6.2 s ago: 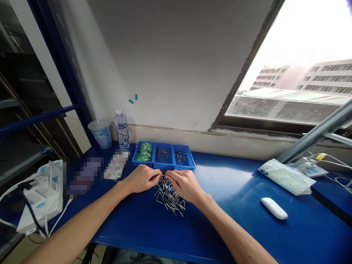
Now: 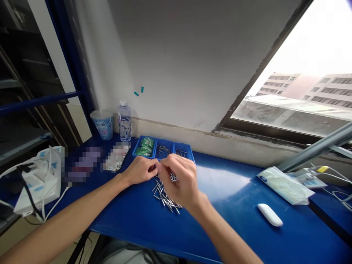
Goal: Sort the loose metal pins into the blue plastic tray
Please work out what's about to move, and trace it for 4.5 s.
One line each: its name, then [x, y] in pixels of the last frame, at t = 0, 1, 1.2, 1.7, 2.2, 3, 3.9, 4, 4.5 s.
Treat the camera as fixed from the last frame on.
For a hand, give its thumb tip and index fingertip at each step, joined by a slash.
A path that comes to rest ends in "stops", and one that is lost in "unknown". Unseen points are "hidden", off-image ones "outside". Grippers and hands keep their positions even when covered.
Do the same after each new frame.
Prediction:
left hand: [157, 168]/[158, 170] [159, 170]/[161, 171] [158, 169]/[161, 172] [158, 169]/[158, 172] [157, 170]/[156, 175] [157, 173]/[155, 179] [156, 174]/[154, 180] stops
right hand: [157, 170]/[156, 167] [167, 170]/[164, 170] [167, 171]/[164, 171] [167, 168]/[164, 170] [167, 169]/[165, 172] [165, 172]/[164, 173] [165, 173]/[164, 178] stops

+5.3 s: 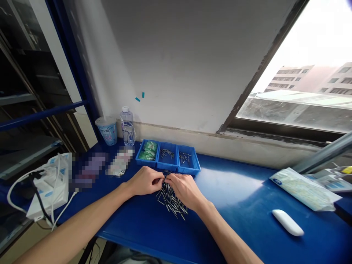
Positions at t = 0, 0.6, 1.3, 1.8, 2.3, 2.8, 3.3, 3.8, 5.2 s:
small silver metal pin: hidden [165, 178] [168, 171] hidden hidden hidden hidden hidden hidden
left hand: [160, 180]/[157, 186] [160, 180]/[157, 185] [160, 168]/[161, 171] [158, 178]/[158, 176] [159, 177]/[160, 177] [161, 173]/[166, 170] [161, 174]/[165, 175] [161, 176]/[163, 178] [161, 177]/[164, 180]
right hand: [166, 179]/[167, 182] [167, 179]/[166, 180] [173, 173]/[171, 177] [178, 155]/[177, 155] [168, 176]/[166, 176] [169, 175]/[167, 176] [170, 175]/[168, 176] [170, 174]/[168, 176] [168, 177]/[167, 180]

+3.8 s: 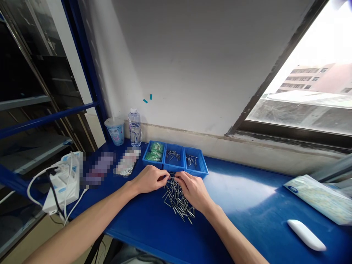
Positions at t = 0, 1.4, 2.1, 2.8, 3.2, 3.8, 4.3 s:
right hand: [177, 177]/[174, 178] [175, 179]/[174, 182] [174, 180]/[173, 181] [174, 181]/[172, 181] [174, 180]/[171, 181] [171, 181]/[172, 178] [174, 179]/[175, 185]

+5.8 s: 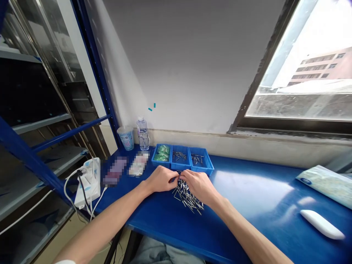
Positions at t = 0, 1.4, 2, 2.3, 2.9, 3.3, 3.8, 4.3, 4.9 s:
small silver metal pin: hidden [182, 171] [189, 164] hidden hidden hidden hidden hidden hidden
left hand: [176, 178]/[174, 183] [174, 172]/[178, 174] [175, 183]/[174, 181] [173, 181]/[176, 182] [175, 177]/[175, 178] [175, 174]/[177, 176] [175, 175]/[176, 178] [175, 177]/[176, 181] [174, 177]/[175, 182]
right hand: [182, 175]/[182, 180] [188, 171]/[185, 174] [189, 161]/[194, 171] [182, 170]/[187, 179] [178, 177]/[178, 180] [182, 172]/[179, 174] [181, 173]/[179, 174] [180, 173]/[181, 176] [181, 173]/[181, 177]

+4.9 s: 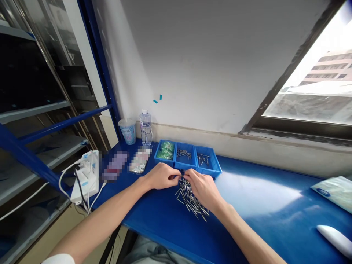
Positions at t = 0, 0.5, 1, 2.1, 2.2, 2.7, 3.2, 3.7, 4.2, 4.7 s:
small silver metal pin: [183, 175] [182, 176] hidden [182, 177] [182, 176] [182, 177] [182, 178] [223, 151] hidden hidden
left hand: [178, 178]/[178, 183] [177, 178]/[179, 182] [177, 178]/[173, 184] [176, 178]/[177, 182] [176, 178]/[176, 183] [177, 179]/[174, 185] [177, 180]/[174, 186] [178, 172]/[179, 172] [178, 178]/[180, 177] [179, 174]/[180, 174]
right hand: [186, 175]/[185, 179] [184, 177]/[183, 179] [183, 176]/[182, 176] [183, 178]/[183, 177] [186, 176]/[184, 178] [185, 177]/[184, 181] [183, 178]/[181, 178] [225, 155]/[221, 153] [192, 169]/[192, 162] [186, 174]/[183, 173]

